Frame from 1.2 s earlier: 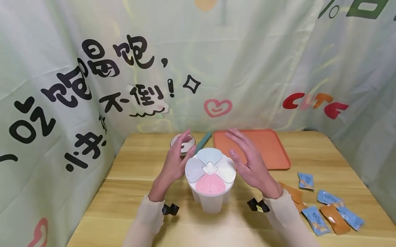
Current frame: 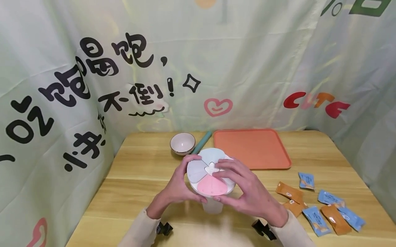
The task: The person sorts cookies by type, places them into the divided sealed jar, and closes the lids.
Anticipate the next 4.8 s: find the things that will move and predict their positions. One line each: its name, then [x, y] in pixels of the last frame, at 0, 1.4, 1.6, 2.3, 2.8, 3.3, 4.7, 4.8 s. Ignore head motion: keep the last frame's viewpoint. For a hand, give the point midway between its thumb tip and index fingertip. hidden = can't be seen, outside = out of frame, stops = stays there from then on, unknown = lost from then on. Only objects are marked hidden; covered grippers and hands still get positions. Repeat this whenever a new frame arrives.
white divided jar with pastel petal lids: [211, 178] [224, 172] stops
orange cookie packet: [290, 192] [290, 192] [290, 192] [290, 192] [290, 192] [290, 192] [286, 165] [284, 164]
left hand: [207, 180] [213, 167] stops
right hand: [217, 188] [234, 158] [236, 154] [253, 155] [276, 166] [281, 182] [290, 168] [289, 167]

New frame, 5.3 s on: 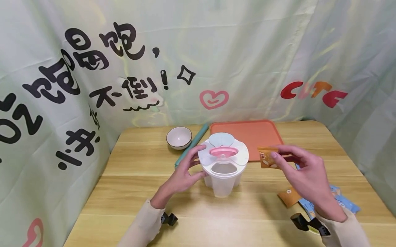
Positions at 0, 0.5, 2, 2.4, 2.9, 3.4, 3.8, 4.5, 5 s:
orange cookie packet: [269, 158] [238, 158] hidden hidden hidden hidden hidden hidden hidden
orange cookie packet: [289, 197] [289, 197] [289, 197] [289, 197] [289, 197] [287, 192] [288, 192] [287, 185] [276, 172]
right hand: [276, 154] [254, 157] [260, 156] [276, 161] [283, 182] [290, 202] [287, 203] [289, 195] [284, 174]

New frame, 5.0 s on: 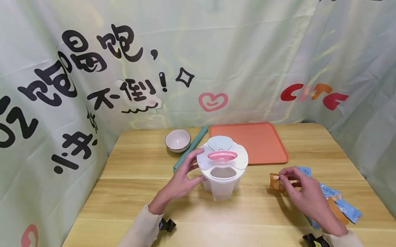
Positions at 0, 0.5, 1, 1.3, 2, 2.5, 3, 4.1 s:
orange cookie packet: [278, 183] [266, 168] [259, 153] [245, 154] [227, 163] [222, 166] hidden hidden
right hand: [284, 177] [276, 163] [269, 151] [259, 154] [238, 163] [232, 166] [237, 167] [299, 176]

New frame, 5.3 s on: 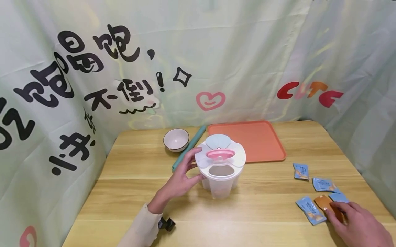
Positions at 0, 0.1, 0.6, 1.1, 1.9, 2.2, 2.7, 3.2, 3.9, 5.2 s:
orange cookie packet: [327, 207] [327, 206] [327, 204] [323, 199] [298, 192] [282, 185] [267, 167] [250, 157] [224, 161] hidden
right hand: [335, 212] [335, 213] [335, 210] [338, 202] [309, 187] [292, 181] [280, 169] [262, 160] [234, 166] [261, 164]

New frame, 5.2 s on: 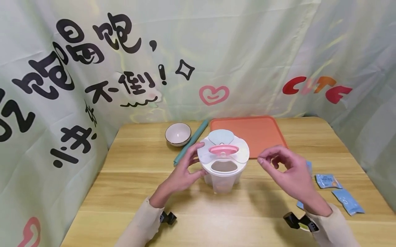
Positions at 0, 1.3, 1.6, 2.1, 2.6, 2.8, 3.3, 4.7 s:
left hand: [209, 158] [216, 160] [217, 161] [217, 167] [218, 168] [217, 167] [217, 168] [207, 144]
right hand: [265, 161] [272, 156] [247, 155] [235, 164] [236, 168] [236, 166] [235, 168] [231, 179]

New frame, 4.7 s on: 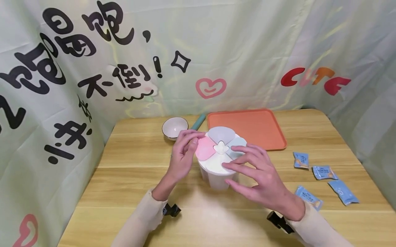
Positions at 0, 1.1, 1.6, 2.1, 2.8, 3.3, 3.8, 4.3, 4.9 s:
left hand: [204, 139] [208, 157] stops
right hand: [228, 174] [230, 171] [232, 153] [236, 142] [264, 141] [290, 139] [301, 154] [305, 159] [301, 154]

